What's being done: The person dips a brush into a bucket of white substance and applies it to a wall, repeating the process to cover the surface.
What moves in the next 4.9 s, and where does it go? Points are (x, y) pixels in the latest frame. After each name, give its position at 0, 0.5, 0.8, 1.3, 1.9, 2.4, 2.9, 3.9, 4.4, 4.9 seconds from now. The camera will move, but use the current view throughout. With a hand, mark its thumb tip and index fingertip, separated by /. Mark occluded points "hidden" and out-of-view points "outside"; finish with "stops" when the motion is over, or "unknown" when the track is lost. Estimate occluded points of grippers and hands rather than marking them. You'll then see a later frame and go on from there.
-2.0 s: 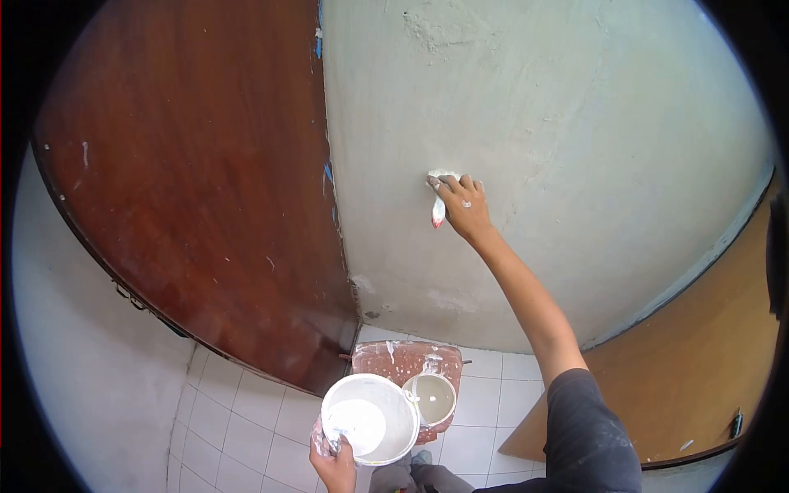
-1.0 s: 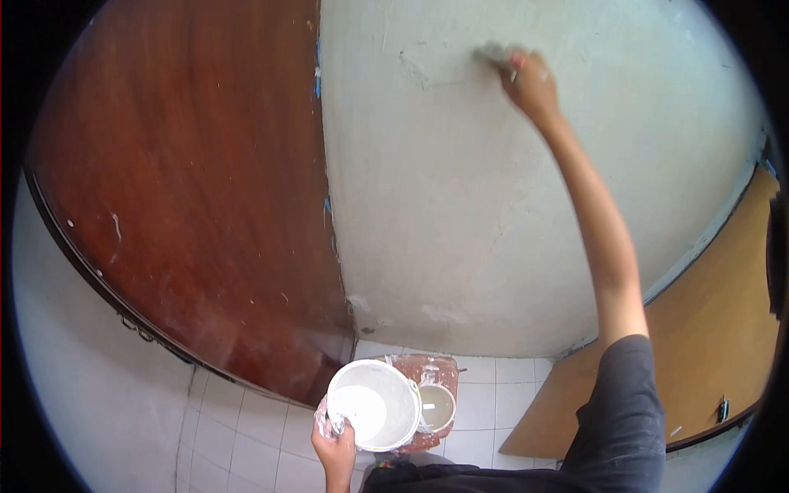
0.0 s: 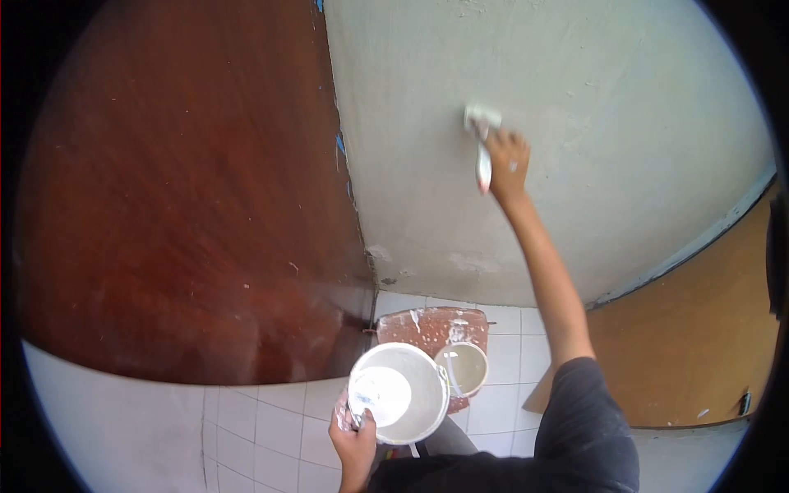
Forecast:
paintbrush with red-tipped handle: (482, 142) (489, 114) (464, 138) (438, 136) (407, 214) (403, 234) (425, 190) (473, 284) (565, 350) (586, 358)
dark bucket with white-coated interior: (398, 392) (384, 386) (388, 382) (386, 385) (383, 383) (386, 385) (386, 387) (407, 375) (500, 364) (570, 369)
left hand: (369, 412)/(351, 388) (353, 402)/(341, 377) (356, 396)/(344, 372) (357, 399)/(343, 375) (358, 399)/(346, 381) (361, 400)/(347, 385) (361, 401)/(347, 385) (372, 389)/(357, 363) (465, 391)/(444, 357) (547, 404)/(530, 379)
right hand: (487, 150)/(478, 120) (494, 122)/(484, 105) (471, 143)/(457, 121) (441, 145)/(430, 121) (414, 218)/(403, 204) (409, 234)/(397, 223) (428, 193)/(420, 172) (470, 280)/(465, 270) (556, 356)/(556, 332) (580, 365)/(575, 348)

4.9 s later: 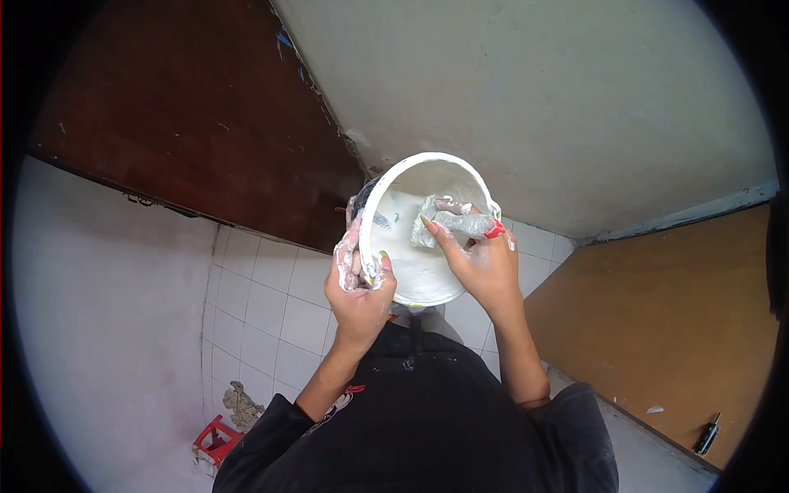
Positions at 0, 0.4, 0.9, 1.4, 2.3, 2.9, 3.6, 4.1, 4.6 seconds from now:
paintbrush with red-tipped handle: (454, 224) (441, 236) (533, 214) (590, 203) (585, 217) (606, 216) (746, 157) (692, 119) (740, 112)
dark bucket with white-coated interior: (424, 229) (435, 247) (489, 225) (542, 211) (534, 223) (537, 218) (561, 234) (551, 231) (550, 232)
left hand: (387, 261)/(360, 220) (400, 280)/(375, 236) (457, 255)/(438, 213) (517, 243)/(491, 203) (518, 249)/(503, 207) (518, 241)/(504, 199) (528, 246)/(511, 204) (516, 246)/(499, 209) (514, 243)/(500, 205)
right hand: (436, 227)/(444, 210) (427, 237)/(439, 225) (523, 210)/(522, 197) (592, 198)/(586, 184) (577, 217)/(582, 195) (598, 212)/(607, 196) (738, 145)/(748, 134) (702, 124)/(700, 92) unknown

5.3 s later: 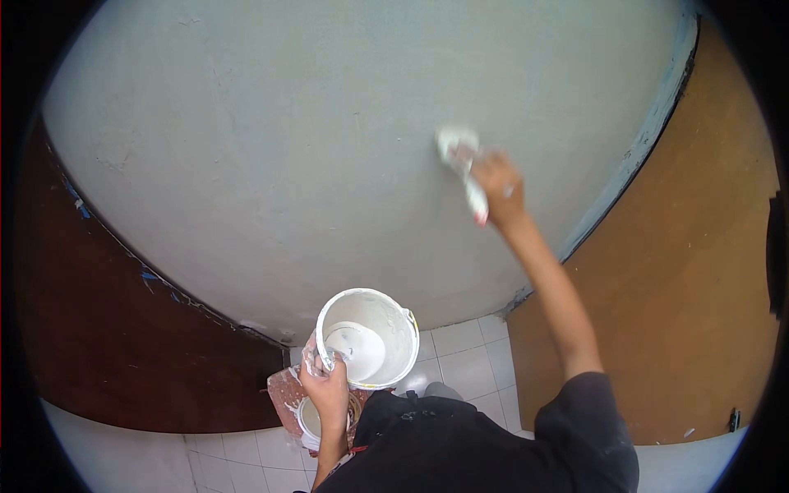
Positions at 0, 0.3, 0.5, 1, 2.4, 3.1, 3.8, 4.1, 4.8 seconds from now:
paintbrush with red-tipped handle: (466, 169) (485, 143) (502, 98) (495, 147) (494, 161) (483, 178) (474, 195) (437, 265) (440, 258)
right hand: (474, 177)/(454, 150) (494, 150)/(472, 130) (513, 107)/(495, 75) (500, 153)/(484, 129) (494, 172)/(484, 144) (485, 178)/(475, 155) (474, 195)/(469, 174) (443, 268)/(430, 254) (447, 260)/(433, 246)

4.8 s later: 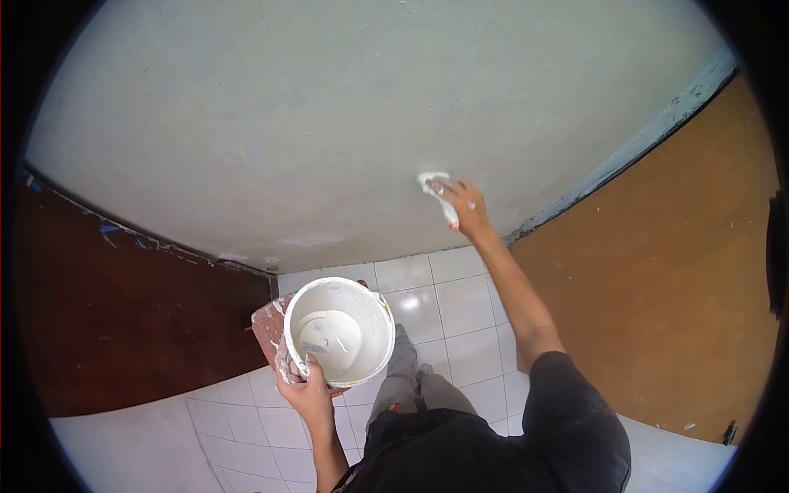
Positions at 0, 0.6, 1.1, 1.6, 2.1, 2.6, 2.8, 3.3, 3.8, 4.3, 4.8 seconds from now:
paintbrush with red-tipped handle: (440, 197) (438, 198) (447, 166) (445, 221) (487, 212) (524, 178) (527, 124) (506, 147) (509, 148) (560, 72) (518, 155)
dark bucket with white-coated interior: (339, 332) (339, 333) (338, 335) (339, 327) (381, 225) (373, 212) (375, 215) (369, 212) (367, 217) stops
left hand: (311, 356)/(288, 336) (311, 356)/(290, 337) (310, 356)/(290, 339) (310, 349)/(287, 328) (334, 250)/(310, 213) (324, 229)/(302, 189) (324, 230)/(307, 191) (320, 220)/(310, 188) stops
right hand: (449, 199)/(432, 181) (445, 202)/(429, 185) (450, 169)/(438, 149) (434, 224)/(440, 208) (484, 204)/(482, 190) (545, 171)/(532, 165) (545, 118)/(536, 115) (514, 141)/(516, 134) (520, 143)/(518, 138) (578, 71)/(575, 63) (525, 147)/(529, 145)

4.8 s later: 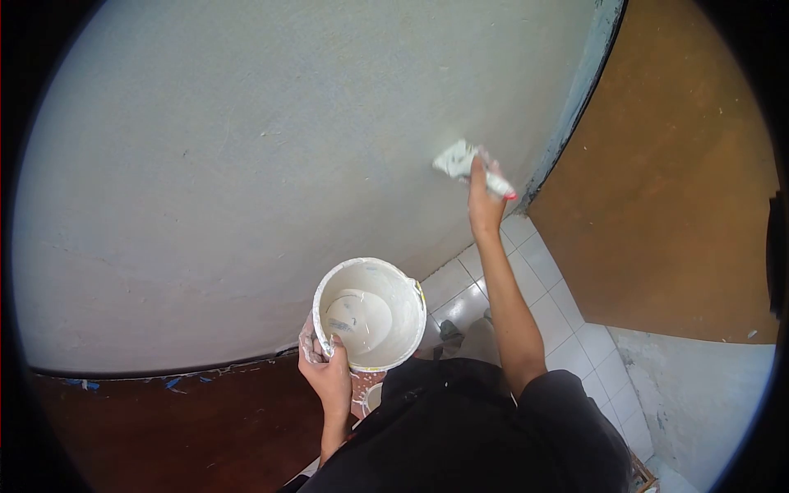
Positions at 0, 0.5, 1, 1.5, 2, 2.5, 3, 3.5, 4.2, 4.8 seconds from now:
paintbrush with red-tipped handle: (475, 169) (470, 203) (469, 64) outside (479, 77) (480, 90) outside outside outside (379, 37)
dark bucket with white-coated interior: (369, 314) (368, 314) (365, 319) (365, 322) (363, 323) (363, 323) (362, 325) (356, 320) stops
left hand: (333, 336)/(315, 313) (335, 337)/(314, 314) (330, 342)/(310, 317) (330, 345)/(311, 319) (330, 347)/(308, 318) (332, 347)/(310, 320) (332, 353)/(303, 327) stops
right hand: (477, 161)/(481, 150) (472, 196)/(473, 188) (476, 51)/(471, 41) outside (474, 60)/(475, 59) (480, 66)/(479, 68) outside outside outside (392, 28)/(347, 15)

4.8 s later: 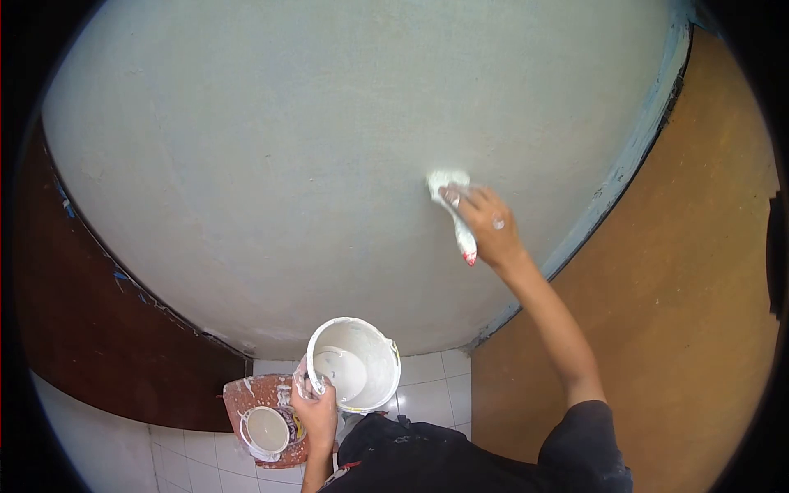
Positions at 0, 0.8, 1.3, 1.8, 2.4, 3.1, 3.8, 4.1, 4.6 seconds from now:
paintbrush with red-tipped handle: (455, 210) (465, 248) (448, 283) (444, 350) (426, 375) (419, 365) (534, 238) (491, 270) (560, 168)
dark bucket with white-coated interior: (353, 365) (350, 367) (349, 365) (357, 359) (359, 366) (362, 369) (380, 369) (380, 368) (388, 363)
left hand: (327, 381)/(309, 357) (323, 378)/(309, 357) (322, 378)/(306, 354) (328, 375)/(309, 347) (344, 387)/(324, 358) (351, 386)/(336, 357) (357, 378)/(342, 351) (352, 379)/(337, 353) (361, 374)/(348, 350)
right hand: (464, 205)/(447, 185) (472, 251)/(458, 235) (453, 287)/(445, 271) (446, 344)/(449, 325) (414, 369)/(418, 356) (406, 362)/(405, 349) (542, 236)/(546, 220) (491, 264)/(500, 257) (556, 156)/(553, 152)

